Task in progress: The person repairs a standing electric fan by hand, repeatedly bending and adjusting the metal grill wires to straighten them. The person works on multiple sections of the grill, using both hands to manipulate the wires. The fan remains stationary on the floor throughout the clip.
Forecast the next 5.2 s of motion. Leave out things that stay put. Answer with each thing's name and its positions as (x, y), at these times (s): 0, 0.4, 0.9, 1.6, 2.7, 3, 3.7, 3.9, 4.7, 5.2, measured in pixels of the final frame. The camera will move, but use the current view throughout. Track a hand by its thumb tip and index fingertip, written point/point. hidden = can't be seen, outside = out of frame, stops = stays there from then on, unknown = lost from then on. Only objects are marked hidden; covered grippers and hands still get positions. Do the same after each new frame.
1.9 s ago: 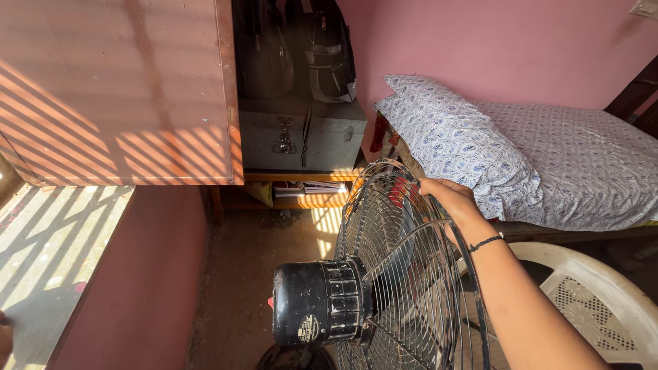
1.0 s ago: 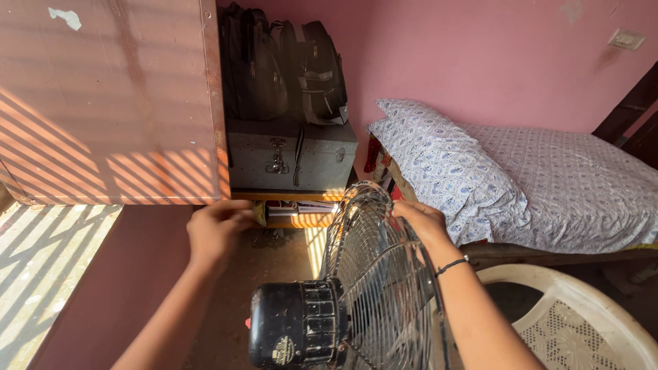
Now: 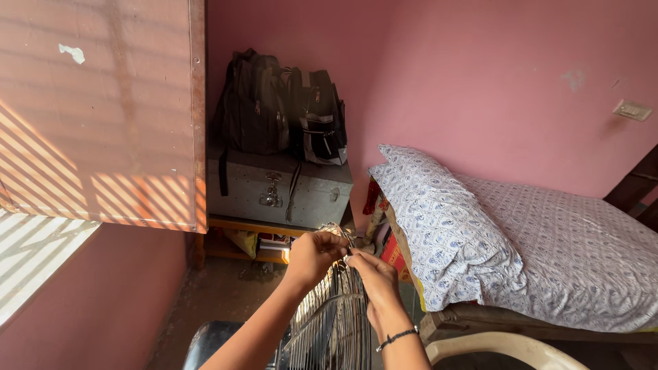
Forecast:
left hand: (343, 251)/(343, 243) (344, 249)/(345, 242) (342, 254)/(345, 245) (344, 256)/(343, 250) (342, 256)/(340, 251) (341, 256)/(344, 254) (342, 256)/(341, 251) stops

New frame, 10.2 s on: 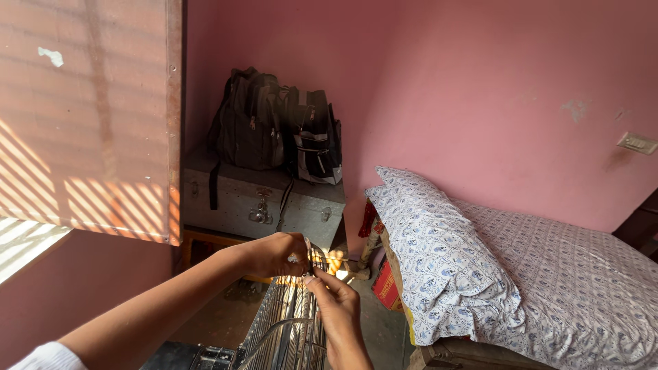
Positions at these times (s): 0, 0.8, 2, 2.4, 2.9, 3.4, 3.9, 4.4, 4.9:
left hand: (305, 273)/(303, 268) (303, 288)/(291, 271) (303, 271)/(309, 266) stops

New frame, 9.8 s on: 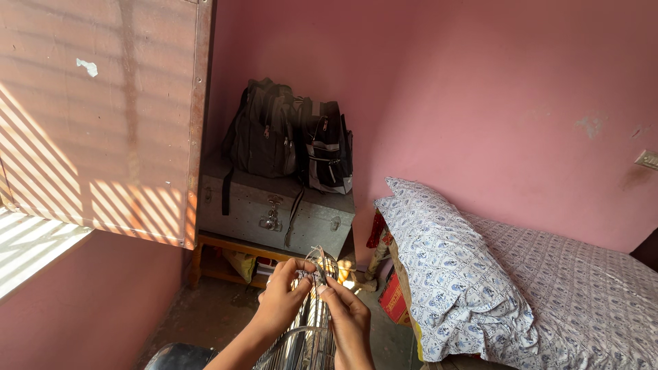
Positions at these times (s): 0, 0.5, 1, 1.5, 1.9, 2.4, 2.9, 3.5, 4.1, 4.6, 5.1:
round wire fan grill: (307, 331) (308, 330) (300, 353) outside outside outside outside outside outside outside outside
left hand: (309, 279)/(311, 272) (303, 356)/(289, 315) outside outside outside outside outside outside outside outside outside
right hand: (325, 288)/(326, 280) (318, 356)/(329, 332) outside outside outside outside outside outside outside outside outside

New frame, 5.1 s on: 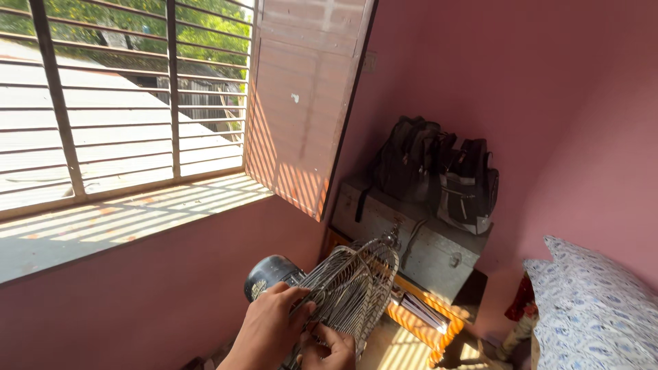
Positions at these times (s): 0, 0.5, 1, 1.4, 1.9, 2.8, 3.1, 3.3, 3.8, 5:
left hand: (313, 306)/(309, 291) (310, 304)/(306, 298) (310, 307)/(305, 303) (312, 306)/(304, 301) (317, 307)/(305, 302) (318, 305)/(301, 304) (311, 320)/(308, 299) (310, 320)/(305, 307) (312, 304)/(307, 302) (321, 295)/(317, 298)
right hand: (304, 335)/(310, 329) (308, 327)/(314, 322) (328, 323)/(326, 323) (385, 241)/(383, 238) (377, 253)/(378, 261) (386, 238)/(382, 269) (386, 234)/(380, 265) (385, 233)/(383, 265) (385, 233)/(386, 262) (374, 237)/(384, 264)

